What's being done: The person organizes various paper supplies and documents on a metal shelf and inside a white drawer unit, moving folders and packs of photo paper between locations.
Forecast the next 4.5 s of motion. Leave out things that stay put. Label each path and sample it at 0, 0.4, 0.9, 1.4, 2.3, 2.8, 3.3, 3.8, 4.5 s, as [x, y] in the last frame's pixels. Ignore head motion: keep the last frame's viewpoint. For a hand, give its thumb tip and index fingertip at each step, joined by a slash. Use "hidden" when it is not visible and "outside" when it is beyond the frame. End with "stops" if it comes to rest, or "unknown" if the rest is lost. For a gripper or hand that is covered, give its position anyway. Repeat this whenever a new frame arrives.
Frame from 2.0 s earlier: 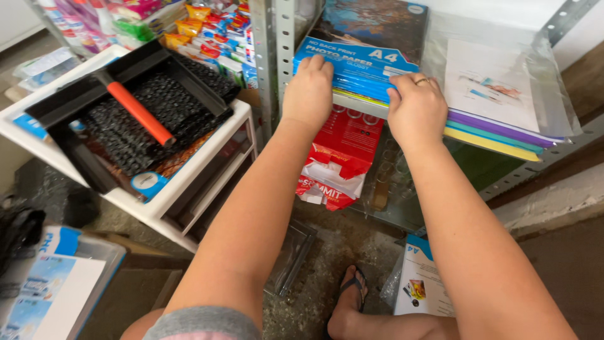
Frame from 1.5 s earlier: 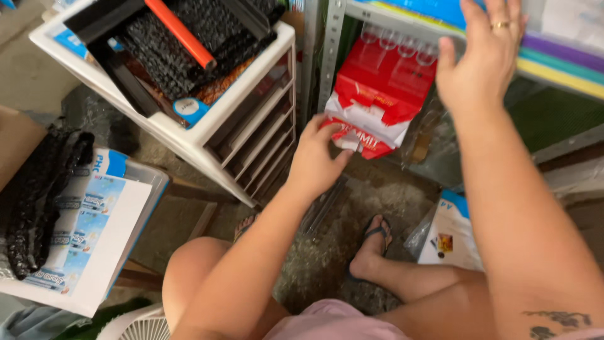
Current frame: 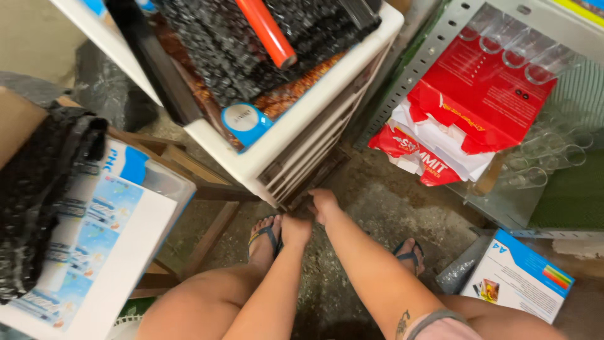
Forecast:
A4 photo paper pack with autumn tree cover: [236, 106] [236, 106] [236, 106] [236, 106] [245, 82] [241, 74] [247, 67] [276, 69] [271, 68]
smoky clear plastic drawer: [310, 184] [297, 191] [304, 182] stops
left hand: [307, 215]/[305, 217] [300, 208]/[297, 204] [353, 196]/[346, 185] [291, 117]/[287, 104] [231, 128]/[219, 129] [229, 108]/[219, 102] [229, 108]/[222, 96] [214, 97]/[245, 97] [242, 127]/[268, 98]
right hand: [303, 189]/[316, 188] [294, 180]/[297, 175] [358, 176]/[360, 169] [459, 200]/[454, 192] [439, 207]/[430, 201] [332, 145]/[315, 141] [289, 57]/[280, 63] [288, 78]/[310, 71] [286, 62]/[285, 68]

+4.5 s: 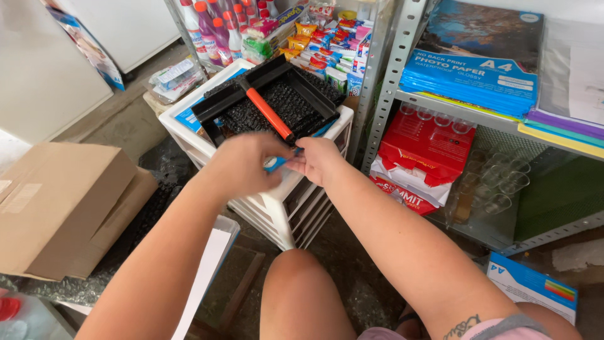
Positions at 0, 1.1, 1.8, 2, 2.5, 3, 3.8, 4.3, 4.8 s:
A4 photo paper pack with autumn tree cover: [288, 149] [334, 161] [370, 183] [380, 178] [406, 184] [497, 215] [568, 12] [535, 33] [529, 37]
left hand: [279, 178]/[291, 162] [298, 140]/[311, 141] [401, 278]/[379, 298] [390, 246]/[397, 253] [433, 270]/[435, 272] [531, 338]/[538, 301] [439, 33]/[448, 36] [461, 66]/[441, 55] [430, 75]/[427, 65]
right hand: [297, 144]/[297, 148] [346, 172]/[346, 164] [432, 179]/[425, 178] [428, 169]/[426, 169] [466, 182]/[455, 177] outside/[599, 245] [575, 75]/[592, 59] [532, 75]/[551, 67] [519, 95]/[522, 88]

